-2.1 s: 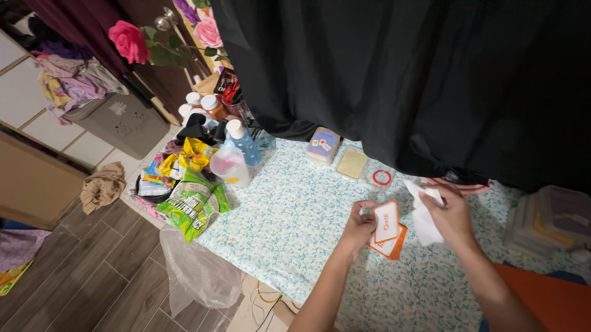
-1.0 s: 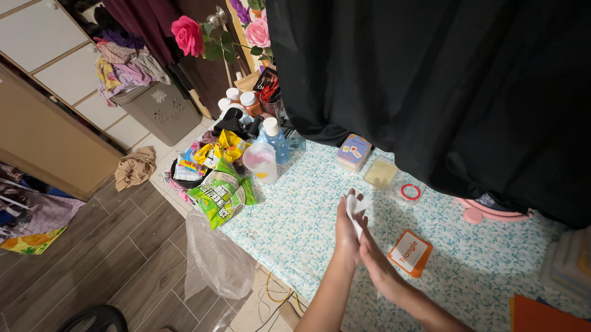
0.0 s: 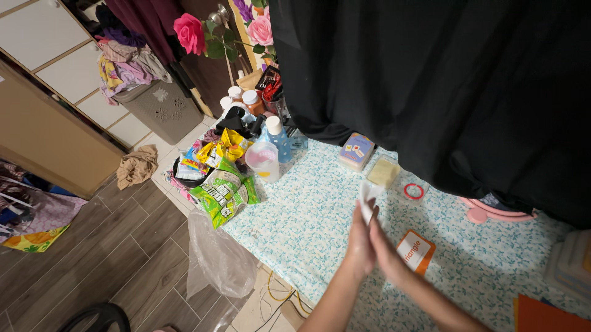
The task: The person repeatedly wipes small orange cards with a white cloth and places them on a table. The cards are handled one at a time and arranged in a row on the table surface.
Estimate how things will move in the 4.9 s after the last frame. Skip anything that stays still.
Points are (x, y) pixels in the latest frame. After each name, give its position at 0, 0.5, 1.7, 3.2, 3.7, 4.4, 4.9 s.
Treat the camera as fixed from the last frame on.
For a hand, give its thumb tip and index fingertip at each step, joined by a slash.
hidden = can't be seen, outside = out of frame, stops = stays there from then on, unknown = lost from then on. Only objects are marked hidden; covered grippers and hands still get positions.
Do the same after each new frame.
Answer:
white cloth: (368, 199) (362, 208) (367, 197) (360, 197) (354, 200) (381, 206) (391, 225)
orange-bordered Oval card: hidden hidden (352, 198) hidden hidden (331, 184) (321, 166)
left hand: (357, 204)/(373, 197) (351, 201)/(364, 193) (350, 194)/(355, 178) (337, 197)/(366, 192) (334, 198)/(360, 198) (328, 176)/(321, 172) (322, 165)/(314, 154)
right hand: (378, 227)/(369, 206) (369, 236)/(363, 204) (366, 225)/(369, 196) (358, 225)/(356, 191) (360, 231)/(349, 205) (388, 222)/(378, 201) (401, 223)/(399, 215)

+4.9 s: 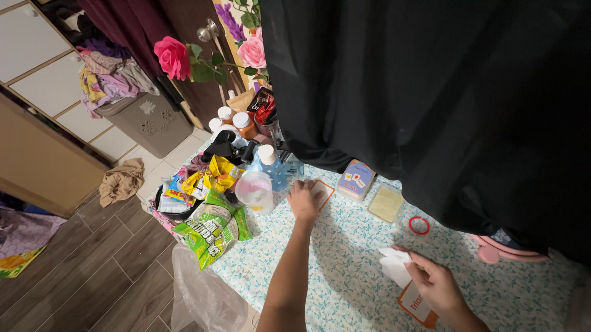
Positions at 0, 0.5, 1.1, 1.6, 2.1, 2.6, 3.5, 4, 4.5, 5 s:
white cloth: (395, 266) (427, 256) (450, 265) (404, 265) (388, 257) (388, 254) (383, 267) (375, 264) (374, 266) (381, 266)
left hand: (320, 193)/(311, 181) (382, 251)/(379, 244) (410, 282)/(400, 272) (384, 243)/(404, 247) (368, 244)/(387, 235) (366, 243)/(391, 243) (362, 237)/(387, 234) (356, 238)/(376, 233) (358, 242)/(382, 243) (361, 247)/(385, 243)
right hand: (406, 265)/(404, 254) (442, 255)/(436, 250) (466, 265)/(461, 253) (400, 296)/(401, 264) (382, 291)/(382, 250) (378, 292)/(379, 247) (377, 309)/(373, 261) (370, 311)/(370, 262) (376, 303)/(370, 257) (377, 296)/(373, 252)

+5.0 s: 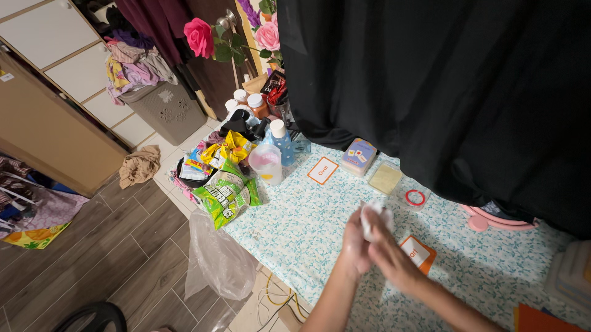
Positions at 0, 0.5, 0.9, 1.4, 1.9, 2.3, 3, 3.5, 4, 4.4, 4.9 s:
left hand: (359, 209)/(380, 205) (360, 210)/(381, 207) (356, 212)/(380, 209) (362, 210)/(383, 209) (365, 211)/(385, 210) (361, 210)/(383, 206) (366, 205)/(378, 205) (358, 206)/(364, 197) (358, 205)/(379, 202) (353, 208)/(376, 210) (346, 208)/(379, 210)
right hand: (372, 243)/(369, 211) (372, 237)/(371, 205) (369, 245)/(366, 211) (372, 240)/(372, 205) (371, 241)/(374, 205) (374, 233)/(375, 200) (381, 236)/(374, 212) (396, 218)/(389, 212) (369, 240)/(367, 203) (366, 249)/(362, 214) (374, 246)/(368, 212)

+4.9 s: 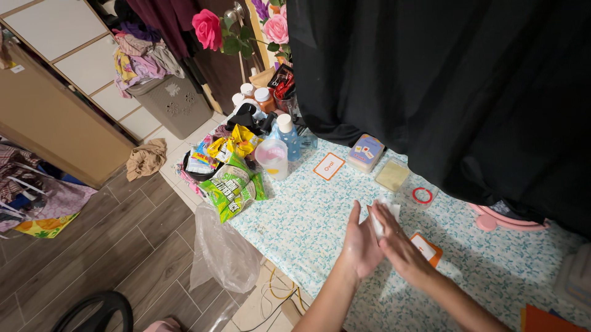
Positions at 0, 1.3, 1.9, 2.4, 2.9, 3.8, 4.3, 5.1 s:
white cloth: (385, 215) (381, 221) (384, 211) (381, 217) (376, 222) (369, 222) (392, 224) (419, 222)
orange-bordered Triangle card: hidden (369, 208) hidden hidden (369, 211) (365, 210) (378, 237) (352, 183)
left hand: (351, 205)/(385, 207) (346, 194)/(385, 202) (352, 200)/(378, 200) (349, 195)/(383, 195) (345, 199)/(377, 196) (340, 195)/(377, 198) (366, 199)/(398, 221) (345, 180)/(338, 176)
right hand: (380, 244)/(374, 209) (370, 252)/(367, 210) (378, 241)/(373, 206) (378, 249)/(375, 207) (373, 261)/(368, 219) (366, 262)/(366, 218) (383, 229)/(378, 211) (410, 213)/(407, 202)

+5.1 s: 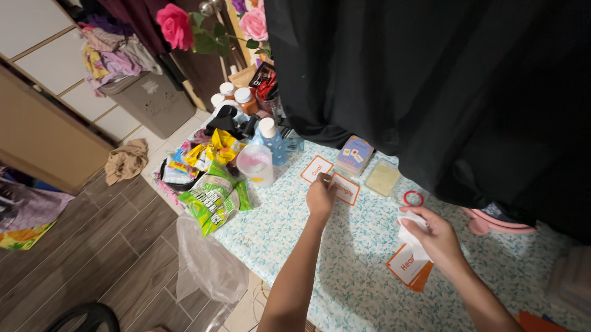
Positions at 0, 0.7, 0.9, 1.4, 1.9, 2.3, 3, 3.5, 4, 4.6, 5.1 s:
white cloth: (414, 232) (458, 250) (451, 252) (450, 237) (374, 229) (363, 236) (367, 239) (364, 244) (378, 227) (379, 232) (364, 242)
orange-bordered Heart card: (407, 264) (407, 264) (420, 265) (399, 245) hidden hidden hidden hidden (368, 269) (370, 268) (362, 267)
left hand: (337, 185)/(329, 181) (393, 239)/(383, 235) (416, 269)/(395, 245) (390, 235)/(384, 213) (357, 215)/(384, 214) (349, 218)/(368, 205) (360, 223)/(379, 214) (357, 231)/(374, 219) (357, 231)/(383, 227) (361, 228)/(383, 228) (350, 224)/(373, 214)
right hand: (404, 223)/(401, 211) (455, 230)/(449, 222) (452, 236)/(446, 227) (453, 227)/(455, 221) (365, 261)/(370, 223) (358, 283)/(360, 227) (375, 261)/(378, 216) (367, 272)/(367, 224) (372, 258)/(369, 224) (382, 242)/(386, 214) (367, 249)/(362, 239)

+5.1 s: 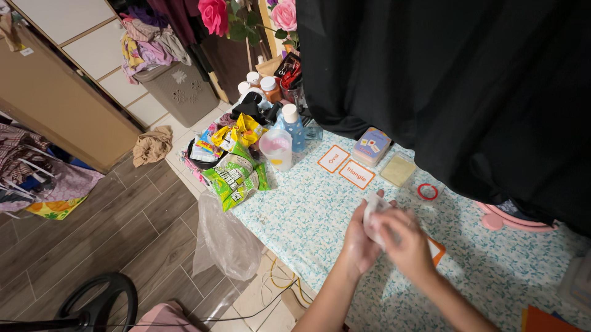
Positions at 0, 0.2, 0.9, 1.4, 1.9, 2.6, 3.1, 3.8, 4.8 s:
white cloth: (375, 218) (380, 212) (389, 198) (374, 198) (382, 189) (370, 208) (403, 191) (372, 205) (385, 196)
orange-bordered Heart card: (374, 226) (379, 223) (386, 219) (382, 216) (379, 213) (375, 211) (372, 209) (373, 198) (380, 214)
left hand: (362, 203)/(384, 195) (368, 199)/(387, 193) (376, 195)/(395, 191) (363, 189)/(375, 178) (370, 191)/(390, 190) (365, 190)/(384, 191) (368, 197)/(367, 196) (362, 194)/(384, 190) (367, 198)/(386, 196)
right hand: (378, 224)/(374, 214) (384, 217)/(383, 202) (390, 211)/(390, 193) (380, 211)/(376, 192) (381, 202)/(380, 182) (370, 219)/(368, 197) (403, 199)/(401, 179) (375, 217)/(367, 197) (387, 209)/(383, 189)

